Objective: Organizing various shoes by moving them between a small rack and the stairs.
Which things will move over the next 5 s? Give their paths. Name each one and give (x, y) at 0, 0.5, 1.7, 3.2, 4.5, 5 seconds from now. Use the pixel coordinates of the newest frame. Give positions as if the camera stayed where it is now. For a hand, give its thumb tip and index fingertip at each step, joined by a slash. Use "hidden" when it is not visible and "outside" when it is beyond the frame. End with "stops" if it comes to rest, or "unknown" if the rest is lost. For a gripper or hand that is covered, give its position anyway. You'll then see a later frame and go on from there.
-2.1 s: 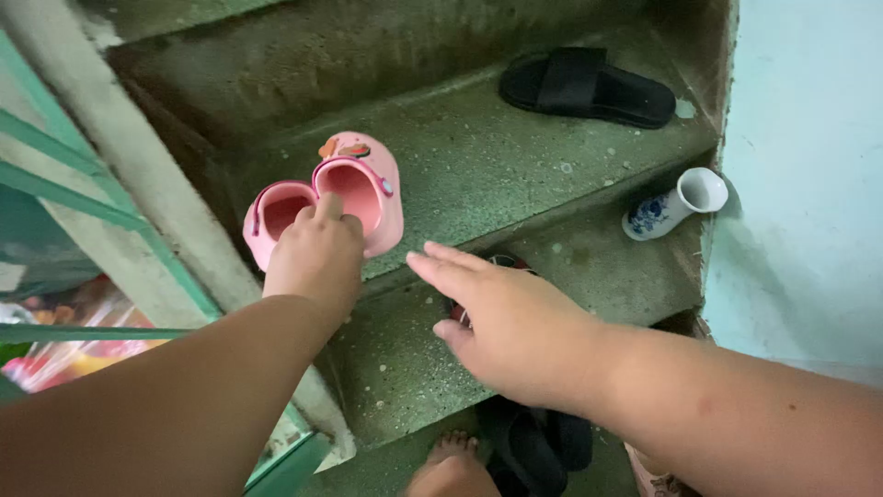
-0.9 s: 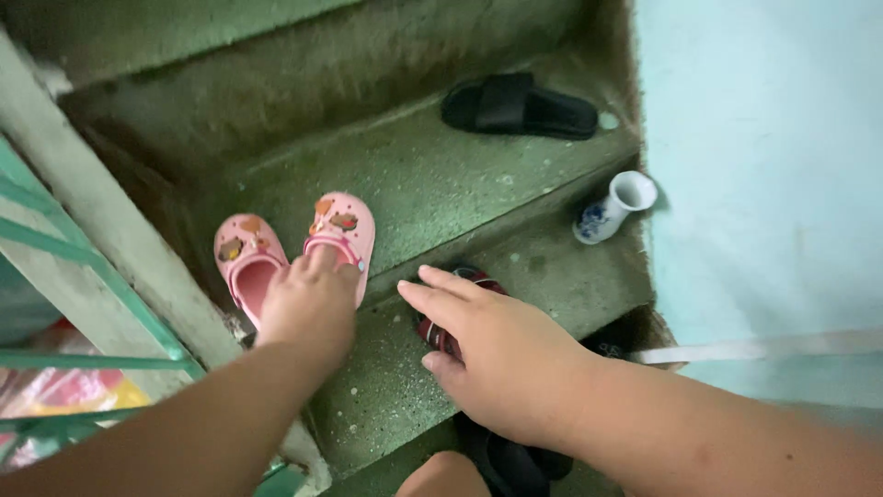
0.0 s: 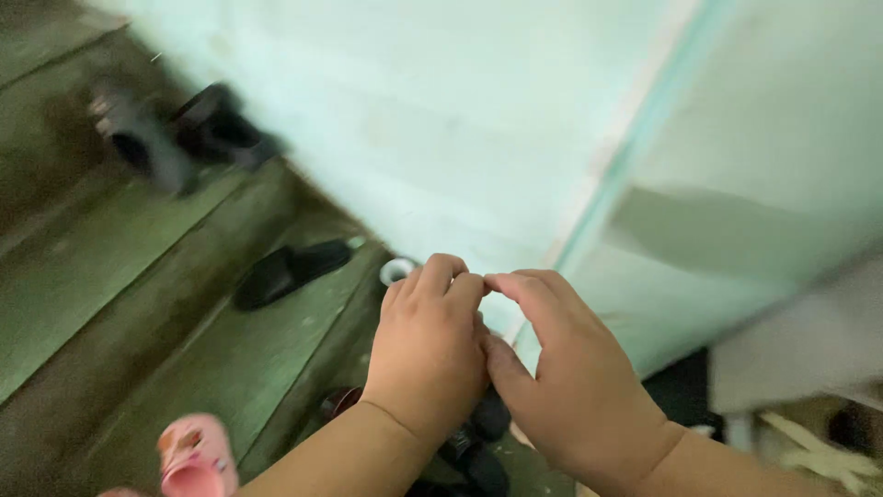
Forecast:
black patent strap shoe: hidden outside outside outside (758, 463) (531, 388)
black patent strap shoe: hidden hidden hidden hidden outside (462, 243)
left hand: (473, 322)/(482, 297) outside outside outside (811, 291)/(751, 342) (461, 322)/(460, 310)
right hand: (491, 344)/(490, 281) outside outside unknown

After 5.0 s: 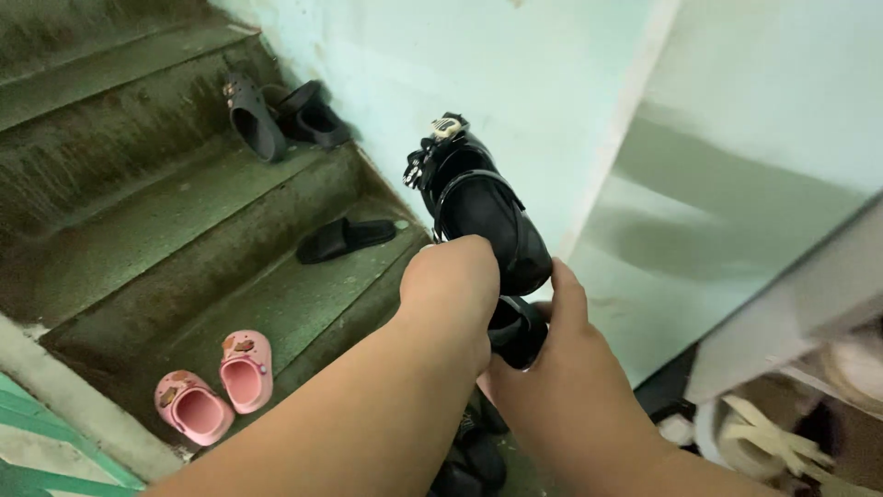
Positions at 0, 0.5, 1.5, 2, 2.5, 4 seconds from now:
black patent strap shoe: (515, 329) (438, 314) (325, 285) (322, 277) (309, 301) (309, 301)
black patent strap shoe: (479, 207) (356, 261) (285, 309) (281, 297) (272, 309) (272, 309)
left hand: (470, 274)/(473, 270) (361, 327)/(364, 334) (304, 340)/(308, 340) (305, 320)/(304, 323) (316, 322)/(318, 325) (685, 225)/(679, 208)
right hand: (478, 355)/(559, 272) (469, 311)/(475, 320) (359, 289)/(358, 288) (354, 287)/(356, 285) (343, 290)/(342, 294) (709, 228)/(670, 221)

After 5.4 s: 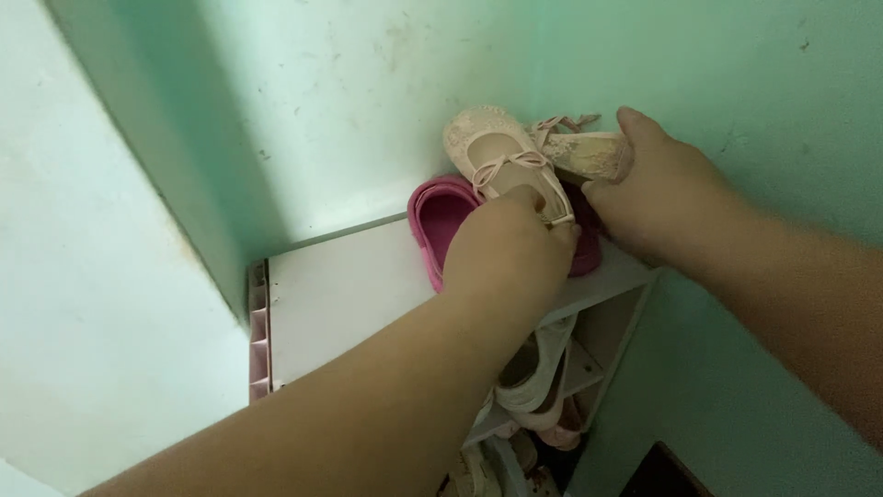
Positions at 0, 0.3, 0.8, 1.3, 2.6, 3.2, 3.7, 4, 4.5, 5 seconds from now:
pale pink ballet flat: (504, 163) (512, 166) (452, 183) (354, 278) hidden (278, 332) (198, 413) outside hidden hidden
pale pink ballet flat: (582, 152) (589, 157) (576, 148) (590, 154) (378, 279) (416, 273) (428, 360) (379, 440) outside outside
left hand: (573, 228)/(539, 220) (571, 228)/(530, 210) (511, 243)/(481, 218) (440, 302)/(402, 285) (359, 307)/(340, 260) (437, 319)/(436, 284) (444, 372)/(464, 309) (389, 444)/(380, 407) outside outside
right hand: (593, 193)/(637, 111) (628, 168)/(644, 140) (630, 184)/(645, 133) (636, 179)/(653, 161) (400, 255)/(390, 237) (477, 253)/(465, 252) (466, 248)/(453, 260) (380, 286)/(392, 288) (85, 454)/(133, 446) outside

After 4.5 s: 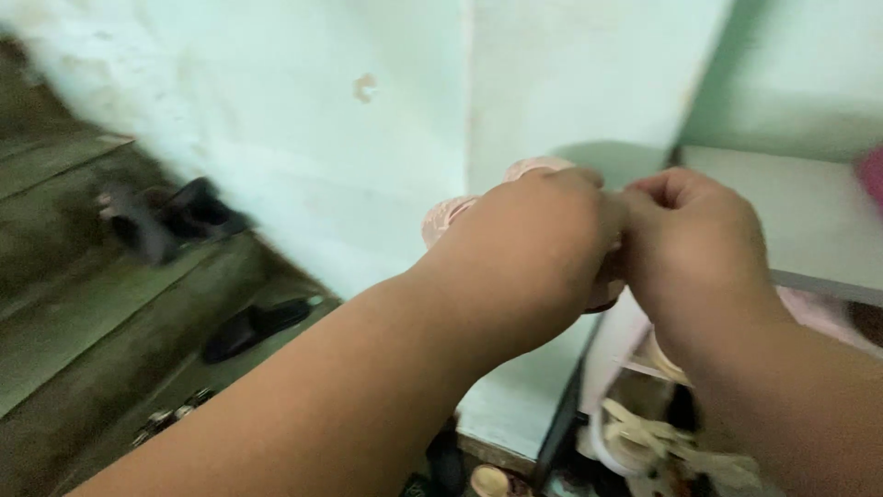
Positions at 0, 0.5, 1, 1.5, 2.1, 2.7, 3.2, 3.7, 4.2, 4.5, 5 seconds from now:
pale pink ballet flat: (450, 221) (136, 281) outside outside outside outside outside outside outside stops
pale pink ballet flat: (552, 193) (275, 240) (97, 288) outside outside outside outside outside stops
left hand: (596, 274)/(599, 256) (312, 293)/(305, 297) (144, 331)/(132, 321) (38, 369)/(23, 363) outside outside outside outside (2, 384)/outside (52, 316)/(35, 306) (176, 242)/(183, 228)
right hand: (607, 196)/(604, 214) (325, 253)/(341, 258) (129, 333)/(143, 307) (14, 383)/(24, 348) outside outside outside outside outside (22, 314)/(56, 293) (156, 237)/(175, 228)

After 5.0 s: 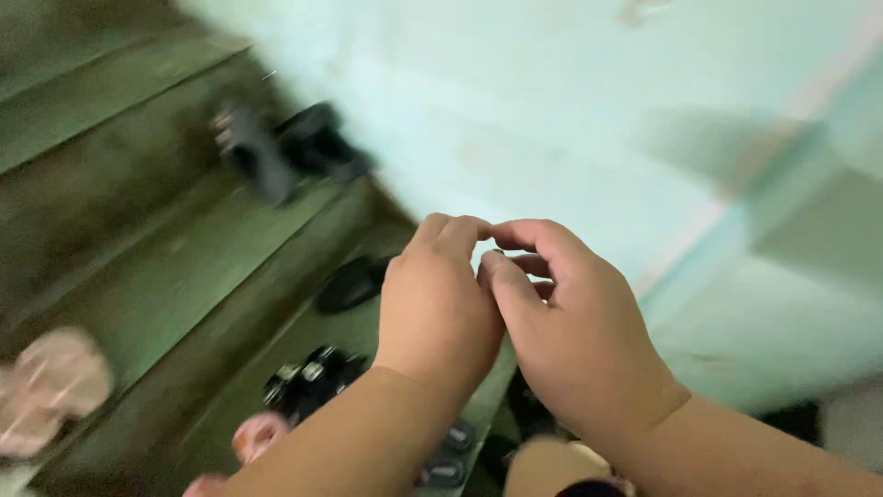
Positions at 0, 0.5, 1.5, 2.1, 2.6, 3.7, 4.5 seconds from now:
left hand: (487, 261)/(487, 237) outside outside outside outside outside outside
right hand: (494, 263)/(490, 241) outside outside outside outside unknown

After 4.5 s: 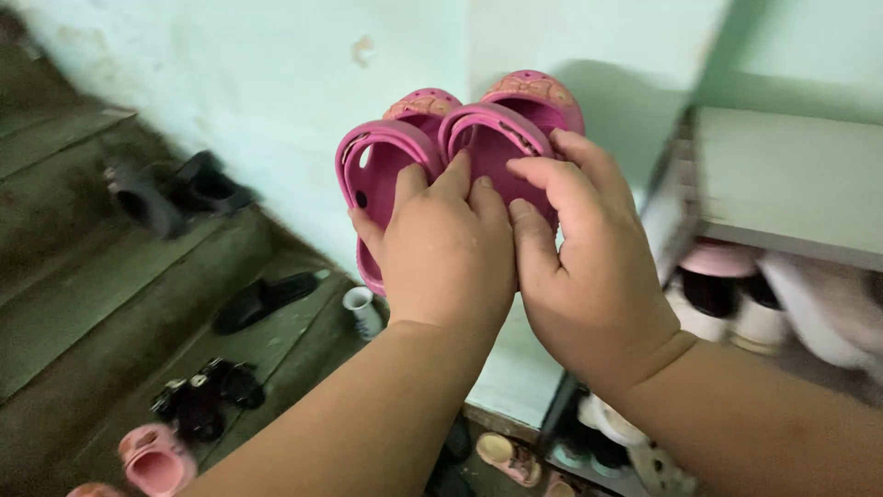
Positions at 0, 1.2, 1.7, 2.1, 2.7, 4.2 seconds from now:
magenta clog: (393, 173) outside outside outside outside outside
magenta clog: (510, 145) outside outside outside (20, 291) outside
left hand: (487, 188)/(482, 180) (80, 286)/(52, 279) (35, 324)/(15, 319) (53, 323)/(26, 315) (65, 335)/(43, 317) (229, 221)/(232, 200)
right hand: (520, 211)/(520, 165) (71, 285)/(84, 260) outside/(11, 306) (18, 322)/(32, 309) (28, 316)/(38, 301) (227, 219)/(236, 210)

